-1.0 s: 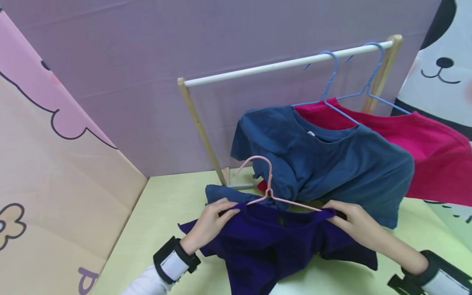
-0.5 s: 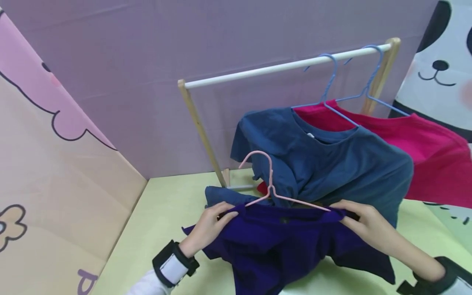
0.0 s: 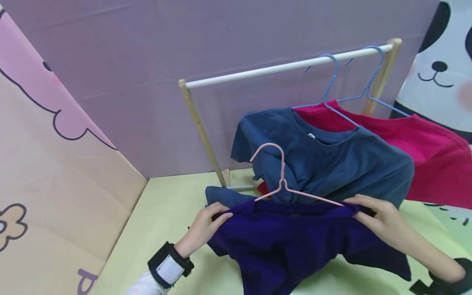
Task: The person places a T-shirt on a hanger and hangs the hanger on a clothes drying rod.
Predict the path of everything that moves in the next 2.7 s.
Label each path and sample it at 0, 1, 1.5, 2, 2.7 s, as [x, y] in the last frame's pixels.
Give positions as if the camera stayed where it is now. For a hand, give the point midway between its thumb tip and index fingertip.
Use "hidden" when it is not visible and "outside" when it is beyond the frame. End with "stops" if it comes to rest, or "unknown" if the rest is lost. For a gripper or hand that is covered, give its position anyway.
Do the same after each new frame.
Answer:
dark purple T-shirt: [291, 242] [305, 228] [308, 220] [307, 193] hidden
pink clothes hanger: [283, 183] [307, 161] [310, 145] [311, 112] hidden
left hand: [234, 214] [224, 208] [220, 204] [218, 196] unknown
right hand: [349, 207] [378, 190] [388, 174] [385, 147] unknown

